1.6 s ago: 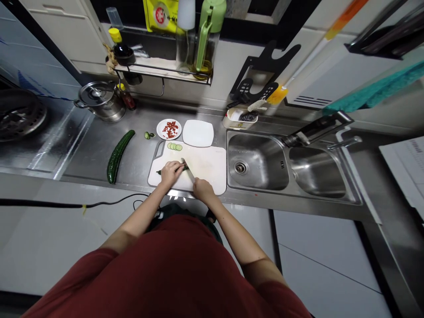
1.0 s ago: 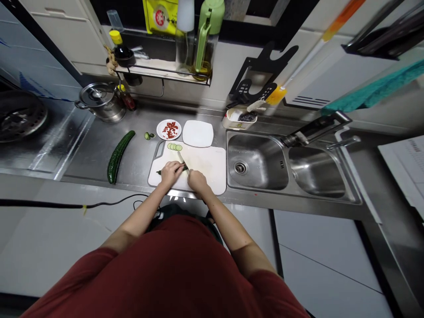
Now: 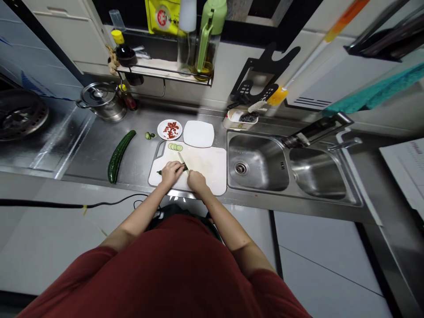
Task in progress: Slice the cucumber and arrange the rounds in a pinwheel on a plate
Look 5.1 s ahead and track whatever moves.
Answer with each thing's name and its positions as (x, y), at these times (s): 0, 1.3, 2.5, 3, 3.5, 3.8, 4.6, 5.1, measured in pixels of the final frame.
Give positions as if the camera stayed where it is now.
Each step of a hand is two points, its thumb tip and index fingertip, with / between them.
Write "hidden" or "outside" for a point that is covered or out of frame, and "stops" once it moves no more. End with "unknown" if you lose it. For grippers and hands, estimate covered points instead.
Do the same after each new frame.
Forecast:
kitchen knife with black handle: (186, 167) (189, 173) (189, 174) (185, 166) (188, 170) (189, 173) (188, 171) (192, 179)
right hand: (192, 176)/(190, 176) (196, 185)/(195, 185) (196, 186)/(195, 187) (191, 176)/(189, 176) (194, 182)/(192, 182) (195, 185)/(194, 185) (195, 182)/(193, 182) (199, 190)/(198, 190)

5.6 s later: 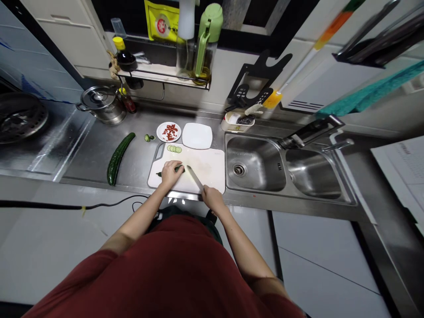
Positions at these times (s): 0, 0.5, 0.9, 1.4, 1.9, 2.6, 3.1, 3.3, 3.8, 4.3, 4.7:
kitchen knife with black handle: (197, 179) (201, 174) (203, 176) (204, 177) (205, 176) (205, 176) (206, 174) (206, 173) (202, 168) (195, 166) (188, 169)
thin cucumber round: (189, 167) (192, 165) (192, 166) (187, 159) (181, 150) stops
left hand: (182, 166)/(182, 164) (188, 164)/(186, 156) (193, 169)/(192, 163) (186, 159)/(185, 158) (181, 150)/(179, 148) (181, 149)/(179, 150) (178, 148)/(177, 147) (172, 149)/(172, 148) (177, 165)/(177, 164) (180, 168)/(180, 167) (181, 169)/(182, 168)
right hand: (204, 190)/(204, 191) (210, 182)/(212, 171) (211, 184)/(212, 172) (214, 186)/(215, 177) (214, 186)/(215, 178) (213, 186)/(214, 178) (215, 185)/(216, 177) (215, 185)/(215, 177) (210, 179)/(211, 174) (199, 177)/(198, 178) (193, 179)/(193, 180)

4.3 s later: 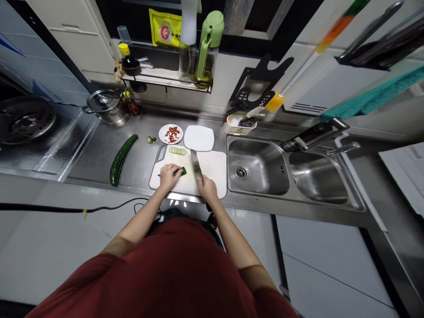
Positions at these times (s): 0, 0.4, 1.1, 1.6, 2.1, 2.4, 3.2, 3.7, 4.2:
kitchen knife with black handle: (197, 168) (190, 171) (190, 175) (190, 176) (190, 178) (188, 175) (188, 174) (189, 177) (186, 172)
right hand: (200, 179)/(200, 180) (194, 181)/(195, 182) (197, 187)/(196, 188) (198, 190)/(196, 190) (198, 191)/(197, 191) (196, 187)/(194, 187) (194, 184)/(193, 185) (195, 188)/(194, 187) (193, 183)/(191, 183)

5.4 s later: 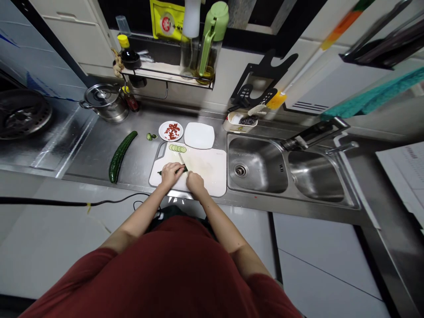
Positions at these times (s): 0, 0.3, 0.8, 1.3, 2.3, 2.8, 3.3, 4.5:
kitchen knife with black handle: (185, 166) (185, 166) (190, 178) (186, 169) (186, 168) (189, 174) (192, 181) (205, 171)
left hand: (183, 168)/(184, 167) (183, 169)/(184, 167) (183, 169)/(184, 167) (183, 168)/(184, 167) (183, 168)/(184, 168) (183, 168)/(184, 167) (183, 168)/(184, 167) (186, 161)/(185, 155)
right hand: (191, 177)/(189, 177) (190, 176)/(189, 176) (197, 191)/(196, 190) (193, 182)/(191, 180) (193, 181)/(191, 179) (196, 187)/(194, 186) (199, 193)/(197, 193) (215, 184)/(217, 174)

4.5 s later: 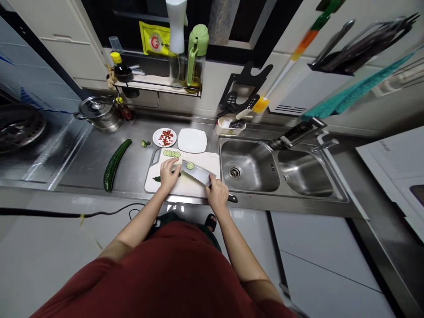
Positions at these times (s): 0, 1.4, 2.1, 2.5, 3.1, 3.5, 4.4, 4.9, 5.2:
kitchen knife with black handle: (199, 174) (201, 177) (200, 175) (200, 170) (197, 170) (197, 169) (191, 170) (183, 172) (183, 172)
thin cucumber round: (190, 165) (180, 154) stops
left hand: (179, 165)/(179, 160) (176, 155)/(177, 152) (177, 155)/(177, 155) (175, 157)/(175, 155) (174, 170)/(174, 169) (174, 170)/(174, 169) (177, 172)/(178, 171) stops
right hand: (209, 186)/(211, 176) (210, 189)/(212, 180) (209, 186)/(211, 177) (208, 180)/(208, 177) (204, 180)/(205, 179) (204, 180)/(204, 178) (195, 180)/(195, 182) (189, 183)/(190, 184) (189, 183)/(189, 184)

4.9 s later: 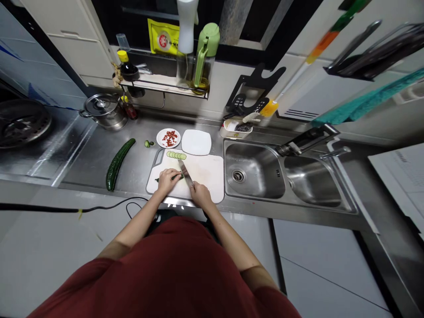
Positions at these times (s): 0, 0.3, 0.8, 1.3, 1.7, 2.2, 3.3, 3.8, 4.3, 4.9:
right hand: (192, 186)/(192, 187) (192, 186)/(191, 187) (191, 187)/(191, 187) (195, 194)/(194, 195) (195, 195)/(194, 195) (194, 193)/(193, 193) (194, 194)/(192, 193) (190, 190)/(189, 190) (188, 185)/(186, 184) (191, 191)/(189, 191)

